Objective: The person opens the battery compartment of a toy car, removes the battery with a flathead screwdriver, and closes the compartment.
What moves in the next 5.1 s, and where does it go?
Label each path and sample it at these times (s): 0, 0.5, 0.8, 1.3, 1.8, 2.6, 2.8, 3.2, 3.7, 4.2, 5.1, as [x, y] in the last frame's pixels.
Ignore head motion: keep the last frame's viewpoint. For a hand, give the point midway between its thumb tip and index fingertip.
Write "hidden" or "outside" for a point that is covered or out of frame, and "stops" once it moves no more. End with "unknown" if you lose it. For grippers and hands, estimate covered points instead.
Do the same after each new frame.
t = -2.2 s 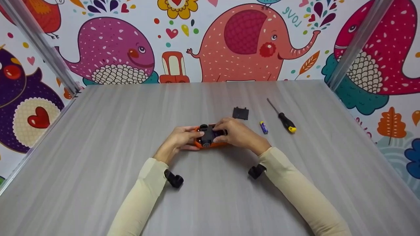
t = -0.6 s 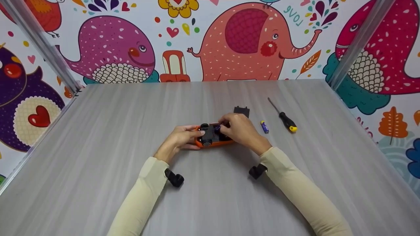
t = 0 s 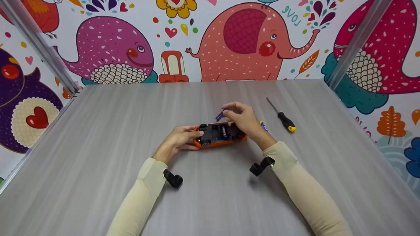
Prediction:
purple AA battery: [220, 115] [227, 106] [242, 101] [258, 107] [265, 115] [268, 125] stops
right hand: [223, 113] [231, 103] [245, 98] [258, 103] [262, 111] [264, 122] [264, 123] [265, 122] [255, 115] [238, 120] [221, 134]

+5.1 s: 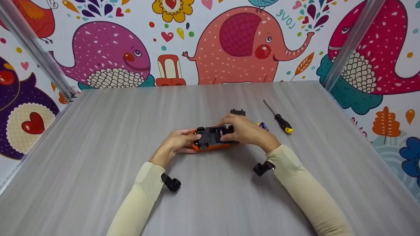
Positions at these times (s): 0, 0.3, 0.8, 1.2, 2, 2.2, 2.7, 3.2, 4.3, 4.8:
purple AA battery: [221, 133] [221, 134] [221, 134] [221, 134] [222, 136] [223, 139] [221, 130] [223, 123] [257, 116] [267, 116]
right hand: [218, 136] [220, 138] [219, 139] [218, 139] [219, 145] [220, 147] [219, 136] [219, 123] [253, 113] [264, 115]

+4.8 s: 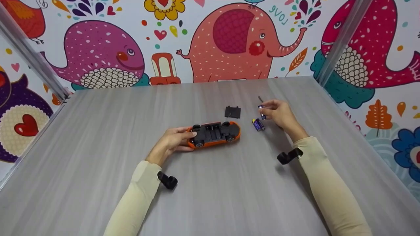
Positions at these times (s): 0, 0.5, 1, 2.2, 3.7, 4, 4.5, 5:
orange toy car: [214, 134] [214, 134] [214, 134] [214, 134] [209, 112] [206, 107] [203, 106] [204, 109]
purple AA battery: [262, 112] [265, 119] [264, 121] [269, 122] stops
left hand: [195, 133] [194, 133] [194, 133] [195, 134] [190, 120] [189, 118] [188, 118] [195, 123]
right hand: [259, 111] [262, 119] [262, 121] [258, 115] [233, 116] [226, 112] [216, 105] [215, 106]

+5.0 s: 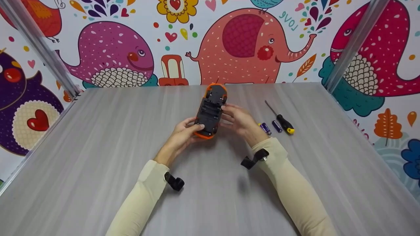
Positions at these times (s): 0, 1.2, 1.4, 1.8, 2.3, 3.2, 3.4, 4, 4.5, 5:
orange toy car: [211, 111] [206, 121] [207, 122] [207, 124] stops
right hand: [222, 109] [216, 115] [216, 115] [214, 117] [214, 118] [227, 111] [231, 110] [241, 111] [242, 112] [242, 115]

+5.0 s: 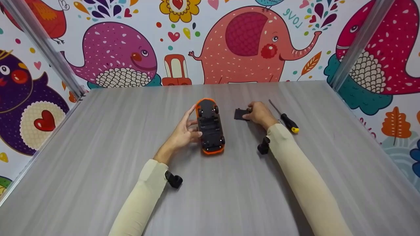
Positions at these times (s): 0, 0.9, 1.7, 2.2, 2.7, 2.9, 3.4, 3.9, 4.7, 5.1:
black battery cover: [242, 115] [242, 115] [241, 111] [233, 103] [221, 103] [219, 106] [214, 113] [210, 120] [211, 123] [211, 124]
right hand: [246, 114] [245, 116] [247, 110] [241, 101] [229, 101] [227, 104] [221, 111] [214, 117] [214, 121] [215, 121]

